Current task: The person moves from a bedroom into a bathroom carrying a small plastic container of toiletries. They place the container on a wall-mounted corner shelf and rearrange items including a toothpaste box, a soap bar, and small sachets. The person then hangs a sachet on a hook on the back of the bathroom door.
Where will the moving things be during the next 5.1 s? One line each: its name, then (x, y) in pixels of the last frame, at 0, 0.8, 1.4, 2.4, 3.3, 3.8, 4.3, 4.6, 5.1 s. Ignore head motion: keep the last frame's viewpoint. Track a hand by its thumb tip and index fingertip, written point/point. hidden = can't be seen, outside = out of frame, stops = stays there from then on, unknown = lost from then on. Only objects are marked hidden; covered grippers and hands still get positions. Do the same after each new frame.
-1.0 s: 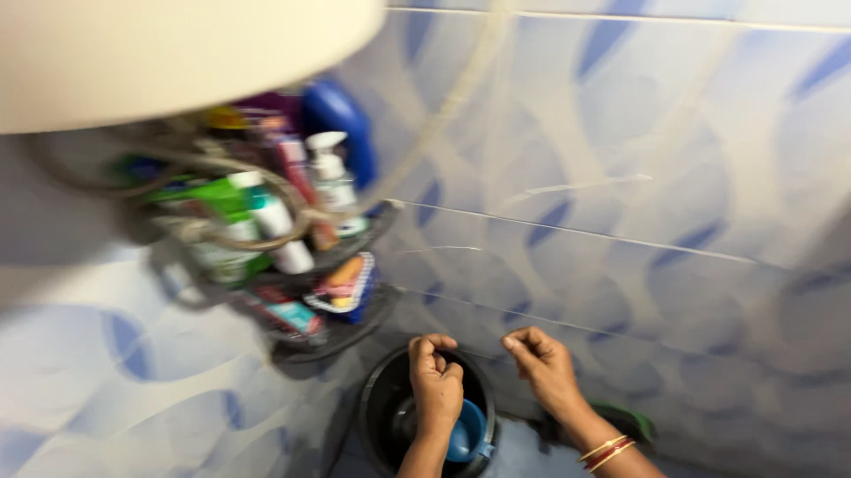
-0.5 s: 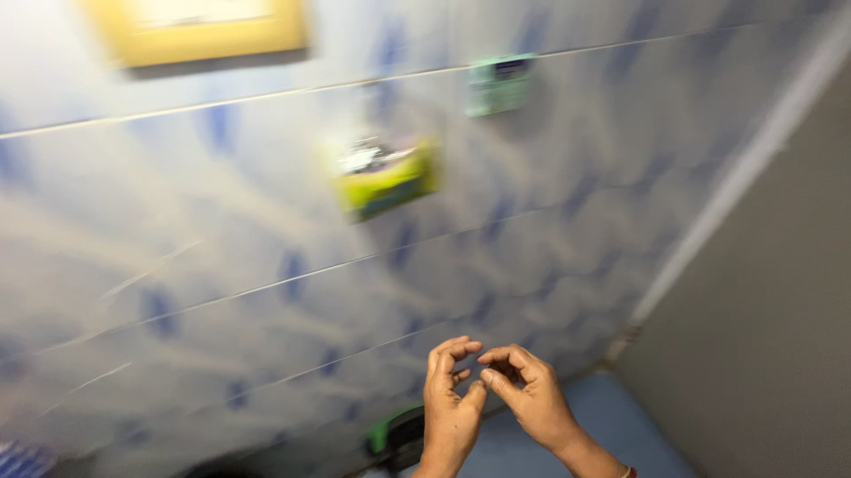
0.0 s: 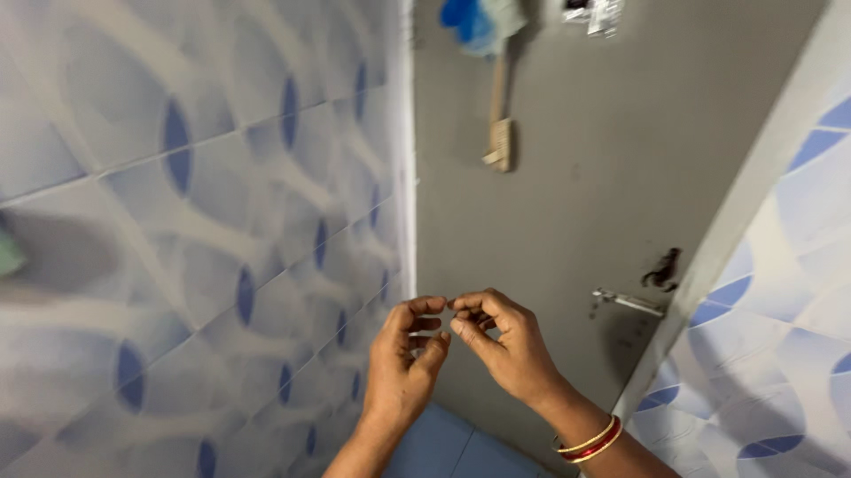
left hand: (445, 334)/(440, 305) (516, 8)/outside outside outside outside outside outside outside outside
right hand: (456, 322)/(454, 309) outside outside outside outside outside outside outside outside

